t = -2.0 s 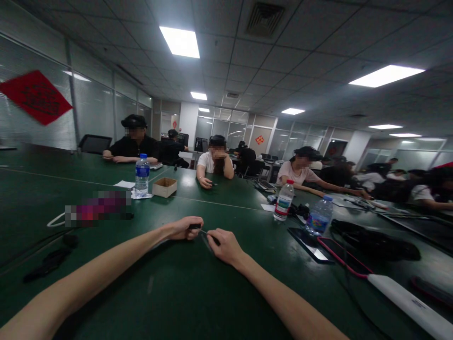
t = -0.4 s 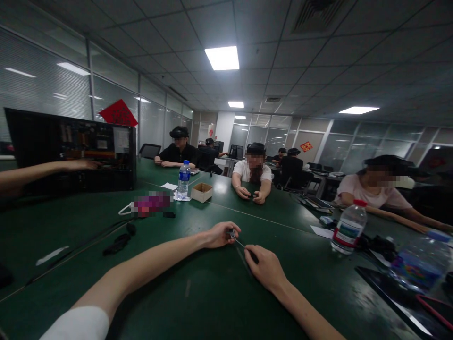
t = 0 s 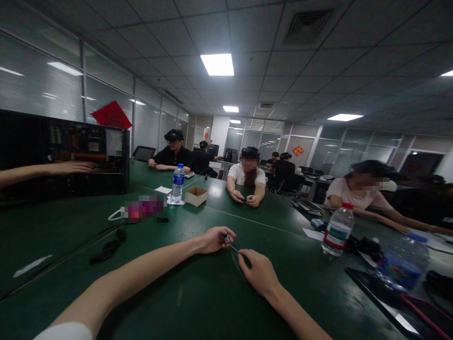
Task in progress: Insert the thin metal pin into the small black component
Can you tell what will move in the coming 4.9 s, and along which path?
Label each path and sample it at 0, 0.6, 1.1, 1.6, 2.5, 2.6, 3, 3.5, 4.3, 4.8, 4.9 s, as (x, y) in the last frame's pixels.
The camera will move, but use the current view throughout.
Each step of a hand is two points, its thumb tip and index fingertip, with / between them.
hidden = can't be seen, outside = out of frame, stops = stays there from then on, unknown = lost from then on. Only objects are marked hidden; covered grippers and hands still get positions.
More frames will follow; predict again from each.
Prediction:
right hand: (240, 255)/(237, 256) (241, 254)/(240, 256) (245, 253)/(244, 257) (246, 253)/(246, 258) (245, 253)/(244, 257) (245, 253)/(244, 255) (245, 253)/(244, 255) (244, 253)/(243, 252) (242, 254)/(239, 247) (243, 255)/(240, 252) (243, 255)/(240, 253)

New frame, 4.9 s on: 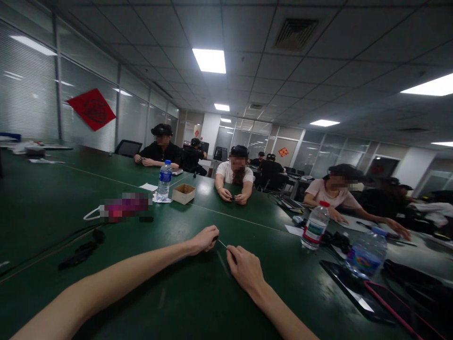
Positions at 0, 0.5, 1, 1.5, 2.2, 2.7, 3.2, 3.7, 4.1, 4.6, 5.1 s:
left hand: (219, 231)/(217, 235) (219, 230)/(217, 235) (223, 229)/(218, 236) (222, 233)/(219, 238) (222, 231)/(220, 240) (222, 234)/(220, 242) (221, 240)/(218, 248) (221, 240)/(219, 247) (220, 231)/(218, 238) (219, 229)/(215, 236) (216, 271)/(206, 266)
right hand: (229, 251)/(227, 250) (229, 249)/(227, 250) (229, 248)/(229, 253) (229, 249)/(231, 257) (228, 250)/(230, 255) (227, 252)/(229, 257) (226, 256)/(229, 261) (228, 254)/(229, 259) (228, 252)/(230, 259) (231, 247)/(233, 256) (234, 244)/(234, 252)

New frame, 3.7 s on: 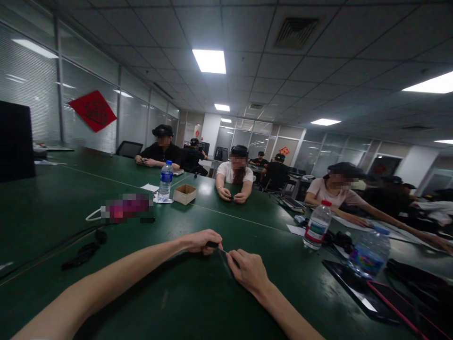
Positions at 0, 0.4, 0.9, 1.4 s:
thin metal pin tool with black handle: (228, 253) (230, 250) (232, 245) (236, 244)
left hand: (223, 240)/(220, 247) (221, 230)/(220, 237) (221, 229)/(217, 235) (218, 271)/(208, 266)
right hand: (230, 253)/(230, 259) (229, 252)/(231, 258) (232, 247)/(234, 255) (236, 244)/(236, 251)

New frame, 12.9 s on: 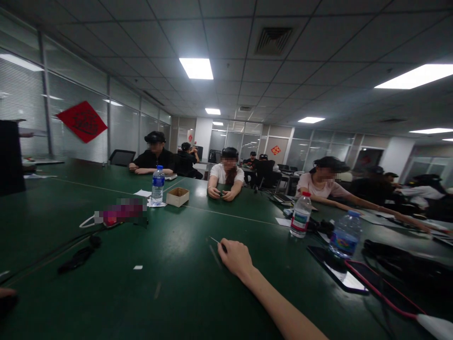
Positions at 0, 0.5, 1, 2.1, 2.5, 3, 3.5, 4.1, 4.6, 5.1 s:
small black component: hidden hidden (115, 252) (210, 234) stops

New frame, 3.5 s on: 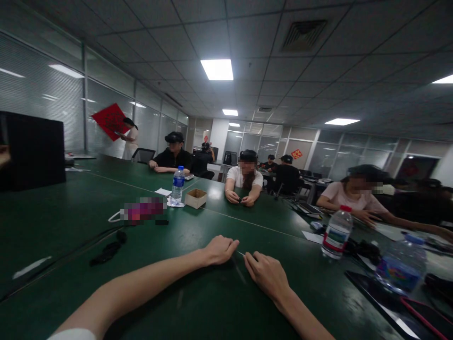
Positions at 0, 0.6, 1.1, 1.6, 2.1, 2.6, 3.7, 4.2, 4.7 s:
left hand: (239, 241)/(234, 252) (237, 235)/(234, 251) (232, 232)/(233, 250) (233, 233)/(235, 250) (234, 232)/(233, 247) (232, 231)/(233, 246) (231, 235)/(230, 242) (231, 229)/(231, 244) (232, 228)/(230, 244)
right hand: (247, 258)/(247, 259) (246, 259)/(244, 257) (251, 258)/(249, 259) (249, 259)/(245, 253) (247, 257)/(242, 246) (246, 258)/(244, 252) (246, 260)/(240, 249) (246, 260)/(241, 251) (246, 259)/(242, 253)

